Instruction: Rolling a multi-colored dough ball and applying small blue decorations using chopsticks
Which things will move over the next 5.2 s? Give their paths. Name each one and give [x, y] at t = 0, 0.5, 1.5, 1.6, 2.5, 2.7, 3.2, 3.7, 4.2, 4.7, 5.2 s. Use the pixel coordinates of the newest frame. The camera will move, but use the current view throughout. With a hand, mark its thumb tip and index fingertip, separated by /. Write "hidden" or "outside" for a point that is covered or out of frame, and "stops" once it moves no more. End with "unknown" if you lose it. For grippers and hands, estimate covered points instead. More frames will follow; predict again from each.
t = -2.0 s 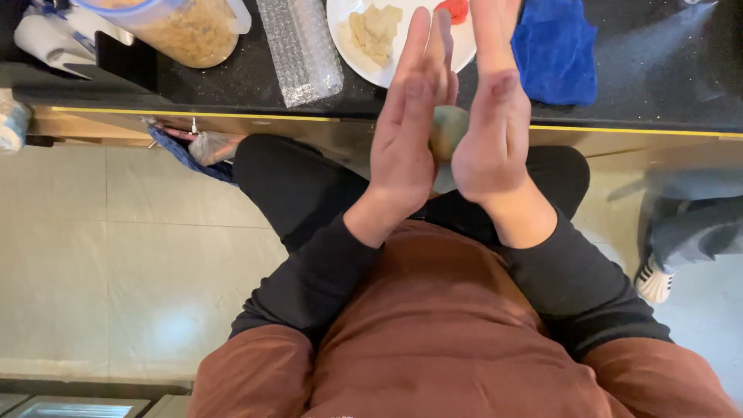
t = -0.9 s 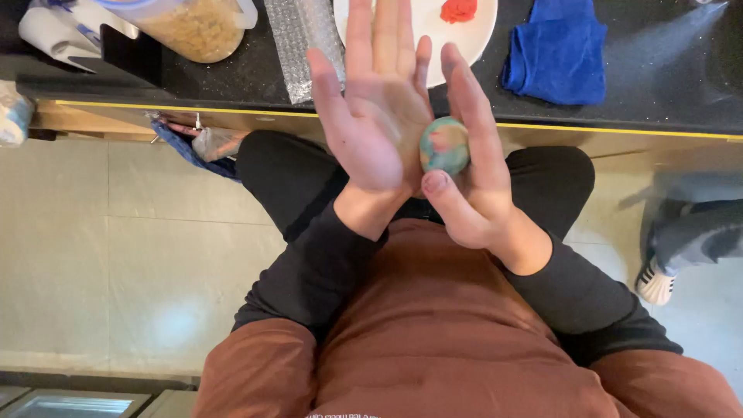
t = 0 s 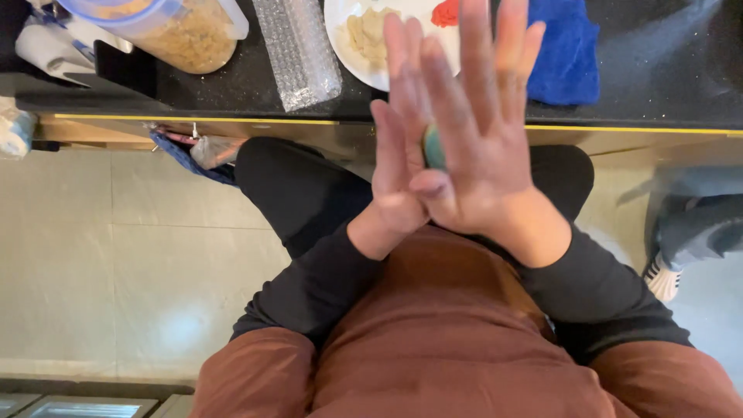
blue and cream marbled dough ball: [435, 147] [427, 143] [422, 138] [441, 130] [423, 169] [435, 156] [457, 115] [422, 142] [419, 160] [436, 150] [432, 160]
left hand: [369, 105]/[383, 20] [358, 71]/[413, 13] [342, 72]/outside [354, 76]/[398, 0] [312, 115]/[364, 13] [347, 108]/[427, 17] [357, 135]/[366, 1] [356, 95]/[373, 24] [339, 134]/[352, 12] [349, 70]/[426, 16] [334, 117]/[375, 19]
right hand: [424, 178]/[445, 46] [465, 188]/[474, 55] [482, 179]/[460, 41] [484, 153]/[470, 24] [425, 230]/[437, 92] [435, 232]/[421, 86] [513, 71]/[437, 35] [442, 147]/[436, 54] [433, 195]/[443, 51] [592, 127]/[564, 30] [431, 203]/[449, 77]

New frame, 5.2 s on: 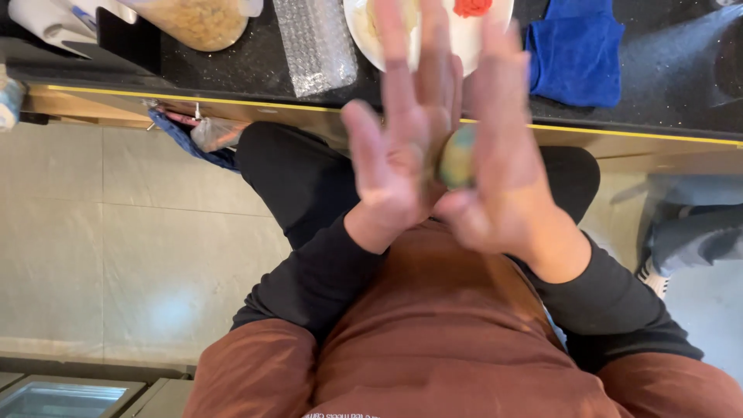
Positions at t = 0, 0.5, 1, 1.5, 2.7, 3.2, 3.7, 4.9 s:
blue and cream marbled dough ball: [460, 158] [460, 146] [470, 150] [468, 114] [483, 128] [542, 122] [468, 129] [507, 94]
left hand: [360, 106]/[404, 4] [399, 58]/[484, 19] [424, 56]/[480, 45] [429, 45]/[497, 20] [412, 52]/outside [465, 144]/[507, 61] [373, 63]/outside [460, 129]/[467, 14]
right hand: [456, 202]/[485, 70] [538, 175]/[548, 37] [534, 147]/[509, 14] [554, 129]/[569, 29] [585, 127]/[542, 22] [690, 17]/outside [529, 150]/[525, 20] [548, 65]/[473, 59]

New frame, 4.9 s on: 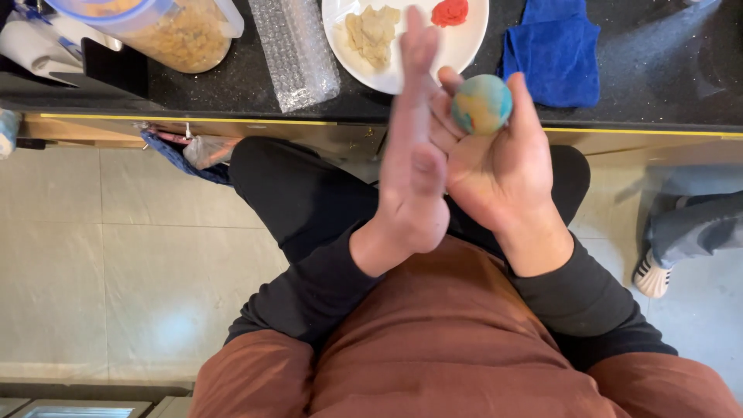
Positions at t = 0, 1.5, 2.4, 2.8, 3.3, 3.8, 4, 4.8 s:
blue and cream marbled dough ball: [481, 104] hidden [501, 162] [467, 167] [464, 160] [492, 151] [513, 156] [451, 161]
left hand: [425, 147]/[429, 34] [396, 137]/[443, 74] [407, 149]/[482, 58] [374, 120]/[441, 33] [410, 71]/[482, 46] [422, 154]/[474, 66] [448, 217]/[481, 89] [396, 79]/[434, 56]
right hand: [517, 75]/[445, 72] [443, 265]/[433, 102] [652, 118]/outside [577, 180]/[557, 20] [540, 179]/[514, 51] [629, 78]/outside [636, 53]/outside [489, 174]/[454, 99]

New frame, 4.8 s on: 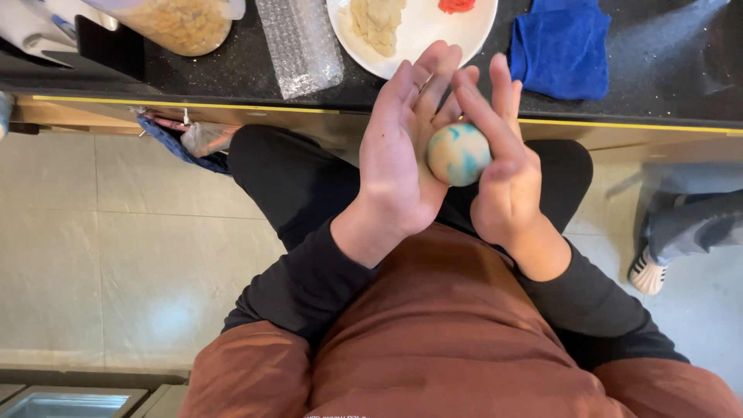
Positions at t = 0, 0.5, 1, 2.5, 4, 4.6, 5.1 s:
blue and cream marbled dough ball: [459, 154] [448, 144] [447, 132] [451, 135] [436, 141] [468, 165] [521, 85]
left hand: [405, 67]/[443, 46] [412, 60]/[482, 40] [390, 67]/[464, 25] [426, 75]/[478, 47] [402, 79]/[460, 25] [430, 70]/[511, 46] [434, 115]/[441, 101]
right hand: [499, 168]/[464, 91] [429, 185]/[448, 92] [441, 151]/[448, 32] [449, 159]/[475, 118] [441, 184]/[499, 116] [436, 194]/[494, 120] [576, 69]/[494, 67]

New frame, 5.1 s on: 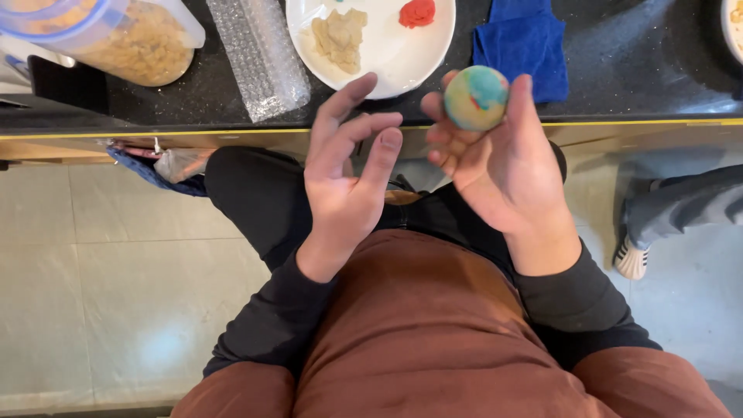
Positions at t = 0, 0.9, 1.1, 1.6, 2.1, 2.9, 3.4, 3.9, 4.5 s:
blue and cream marbled dough ball: [476, 99] [438, 156] [408, 168] [412, 163] [412, 166] [385, 133] [355, 122] [357, 128] [356, 136]
left hand: [392, 134]/[399, 119] [376, 101]/[441, 85] [390, 99]/[454, 79] [403, 111]/[447, 74] [391, 138]/[421, 71] [351, 87]/[393, 57] [320, 85]/[361, 59] [326, 90]/[370, 63] [338, 109]/[359, 81]
right hand: [525, 81]/[450, 82] [421, 192]/[436, 114] [406, 218]/[415, 139] [403, 198]/[435, 119] [430, 184]/[444, 21] outside outside unknown

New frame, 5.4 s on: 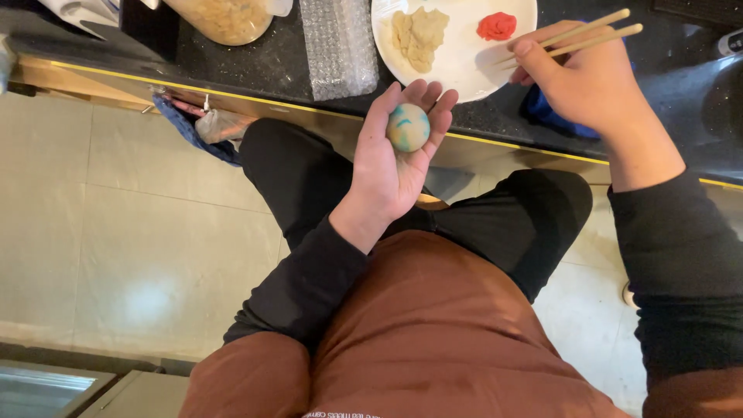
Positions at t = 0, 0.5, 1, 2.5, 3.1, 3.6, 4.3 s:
blue and cream marbled dough ball: [407, 128] [457, 125] [504, 164] [509, 180] [474, 161] [475, 159] [437, 137]
pair of wooden chopsticks: [569, 41] [635, 175] [641, 235] [645, 239] [637, 221] [630, 216] [636, 193]
left hand: [395, 86]/[420, 86] [450, 80]/[482, 67] [494, 124]/[549, 106] [494, 146]/[548, 125] [459, 142]/[494, 112] [464, 136]/[495, 113] [420, 104]/[445, 106]
right hand: [520, 39]/[516, 49] [652, 156]/[620, 138] [701, 243]/[653, 219] [706, 250]/[663, 230] [694, 218]/[654, 210] [630, 193]/[593, 202] [677, 176]/[628, 186]

